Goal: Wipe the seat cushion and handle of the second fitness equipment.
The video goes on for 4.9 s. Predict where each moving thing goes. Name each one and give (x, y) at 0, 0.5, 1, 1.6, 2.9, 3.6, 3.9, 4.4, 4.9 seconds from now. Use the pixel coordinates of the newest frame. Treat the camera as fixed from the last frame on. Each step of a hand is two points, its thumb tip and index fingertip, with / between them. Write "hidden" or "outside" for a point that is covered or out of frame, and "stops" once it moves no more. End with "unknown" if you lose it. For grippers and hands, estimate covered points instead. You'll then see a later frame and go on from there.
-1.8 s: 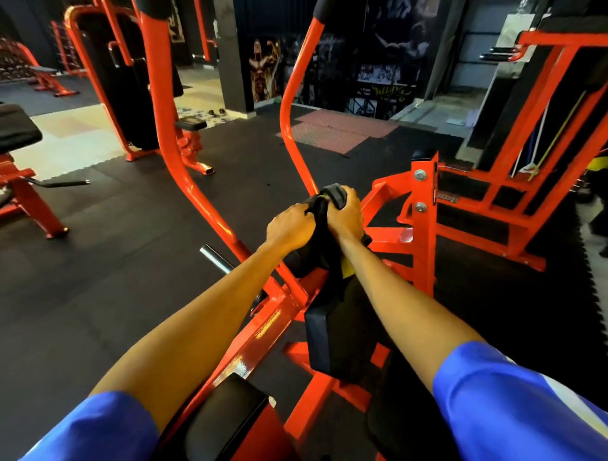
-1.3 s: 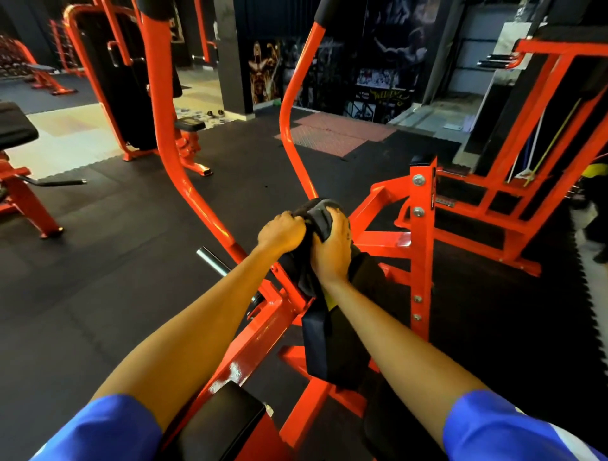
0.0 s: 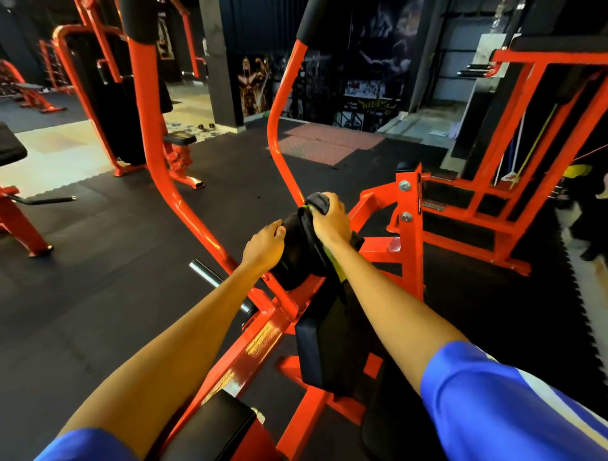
gray and yellow-green cloth: (321, 233) (320, 244) (315, 257) (324, 250) (318, 231) (310, 239) (307, 251) (295, 249) (309, 231)
left hand: (277, 229)/(280, 223) (283, 230)/(285, 219) (280, 227)/(279, 221) (280, 229)/(287, 219) (275, 227)/(278, 222) (270, 220)/(274, 226) (266, 230)/(275, 237) (265, 232)/(276, 230) (266, 226)/(270, 232)
right hand: (311, 209)/(320, 198) (313, 221)/(319, 205) (317, 248)/(321, 221) (324, 235)/(334, 213) (305, 210)/(320, 202) (304, 225)/(318, 210) (306, 240)/(318, 220) (285, 254)/(295, 226) (295, 225)/(308, 208)

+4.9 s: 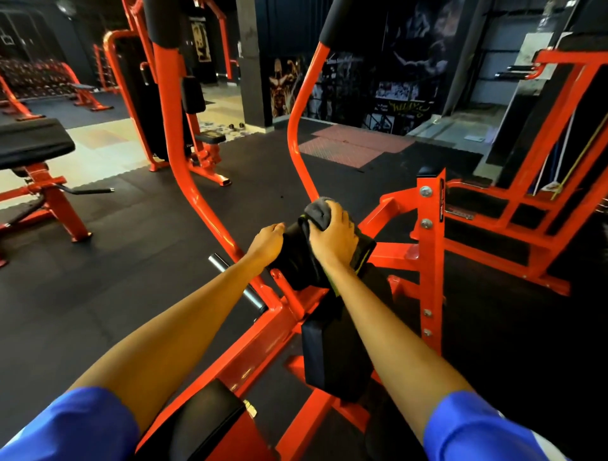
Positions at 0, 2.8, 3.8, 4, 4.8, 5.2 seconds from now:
gray and yellow-green cloth: (321, 233) (378, 305) (357, 314) (363, 297) (358, 308) (370, 290)
left hand: (279, 226)/(284, 232) (326, 266)/(326, 269) (321, 335)/(308, 318) (322, 334)/(308, 319) (320, 335)/(310, 321) (326, 326)/(317, 311)
right hand: (307, 226)/(321, 210) (356, 276)/(370, 264) (321, 317)/(320, 294) (336, 293)/(338, 275) (329, 310)/(334, 288) (350, 283)/(362, 264)

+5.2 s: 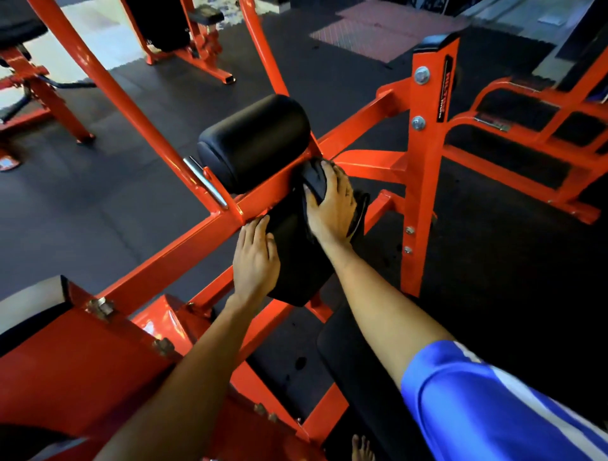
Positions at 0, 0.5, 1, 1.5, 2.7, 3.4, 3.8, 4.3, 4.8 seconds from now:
gray and yellow-green cloth: (328, 200) (347, 193) (354, 195) (355, 193) (332, 231) (292, 271) (316, 270) (316, 275) (327, 268)
left hand: (267, 234)/(264, 218) (296, 216)/(291, 195) (305, 211)/(300, 187) (305, 209)/(302, 187) (293, 214)/(298, 190) (285, 223)/(295, 195) (290, 227)/(295, 195) (313, 230)/(325, 199) (314, 230)/(326, 199)
right hand: (304, 190)/(322, 169) (341, 175)/(358, 165) (344, 177)/(358, 164) (352, 174)/(359, 171) (318, 216)/(340, 212) (272, 262)/(307, 251) (322, 254)/(345, 255) (320, 265)/(344, 267) (335, 255)/(350, 257)

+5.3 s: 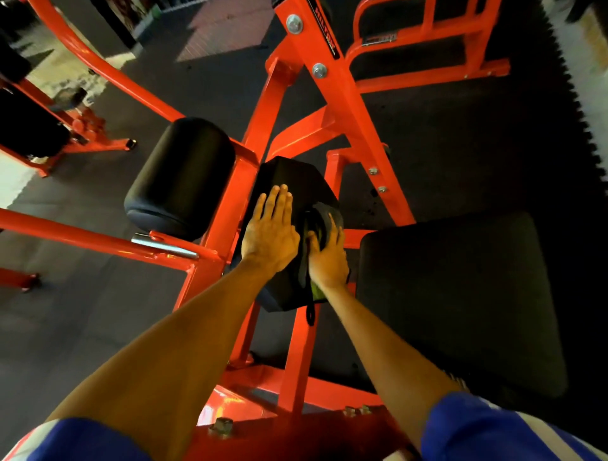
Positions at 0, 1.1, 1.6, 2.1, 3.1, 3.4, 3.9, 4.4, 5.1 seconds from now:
gray and yellow-green cloth: (321, 245) (326, 208) (308, 182) (301, 175) (319, 209) (322, 197) (301, 192) (298, 266) (379, 277)
left hand: (292, 223)/(283, 189) (292, 208)/(285, 175) (290, 206)/(275, 174) (290, 210)/(273, 179) (289, 208)/(273, 178) (273, 223)/(247, 208) (255, 251)/(240, 235) (281, 285)/(252, 256) (361, 253)/(359, 245)
right hand: (311, 234)/(330, 217) (308, 205)/(324, 193) (290, 173)/(292, 150) (281, 162)/(279, 151) (306, 216)/(313, 197) (309, 198)/(322, 183) (283, 204)/(286, 180) (298, 282)/(281, 257) (383, 256)/(364, 218)

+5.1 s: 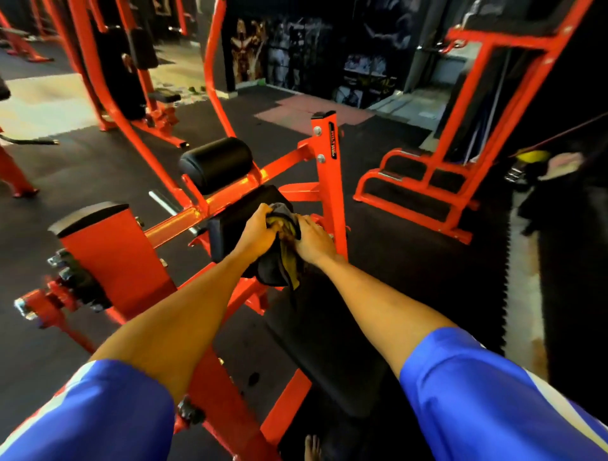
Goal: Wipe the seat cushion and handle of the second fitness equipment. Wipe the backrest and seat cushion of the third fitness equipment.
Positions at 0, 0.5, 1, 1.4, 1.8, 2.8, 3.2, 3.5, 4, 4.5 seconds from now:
gray and yellow-green cloth: (281, 245) (375, 239) (511, 255) (570, 246) (541, 221) (498, 154) (456, 133) (423, 113) (400, 91) (355, 85)
left hand: (278, 224)/(278, 217) (385, 204)/(379, 195) (546, 204)/(539, 203) (596, 198)/(586, 197) (562, 168)/(556, 172) (491, 137)/(486, 134) (439, 109)/(441, 103) (423, 91)/(402, 90) (395, 72)/(384, 82) (355, 62)/(357, 68)
right hand: (289, 238)/(291, 219) (378, 217)/(382, 206) (536, 225)/(529, 218) (604, 212)/(589, 211) (567, 181)/(568, 189) (509, 118)/(501, 115) (466, 99)/(464, 98) (436, 84)/(432, 83) (403, 55)/(400, 59) (357, 50)/(354, 56)

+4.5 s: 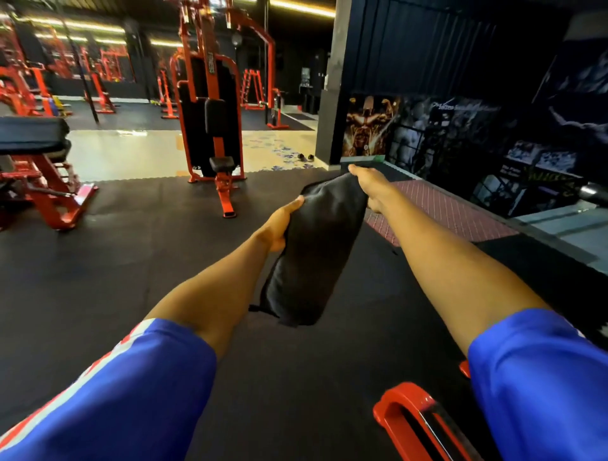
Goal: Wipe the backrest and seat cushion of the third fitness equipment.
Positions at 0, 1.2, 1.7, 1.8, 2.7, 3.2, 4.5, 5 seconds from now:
gray and yellow-green cloth: (313, 247) (225, 160) (206, 140) (206, 139) (193, 118) (193, 110) (211, 102) (214, 104)
left hand: (305, 199)/(315, 212) (210, 141)/(205, 135) (192, 125)/(184, 117) (194, 128)/(190, 119) (186, 105)/(185, 105) (193, 100)/(193, 98) (201, 103)/(205, 102) (210, 100)/(214, 99)
right hand: (344, 164)/(352, 175) (228, 132)/(236, 130) (216, 122)/(223, 114) (216, 119)/(221, 114) (206, 111)/(206, 110) (198, 97)/(199, 105) (211, 95)/(212, 97) (210, 101)/(214, 100)

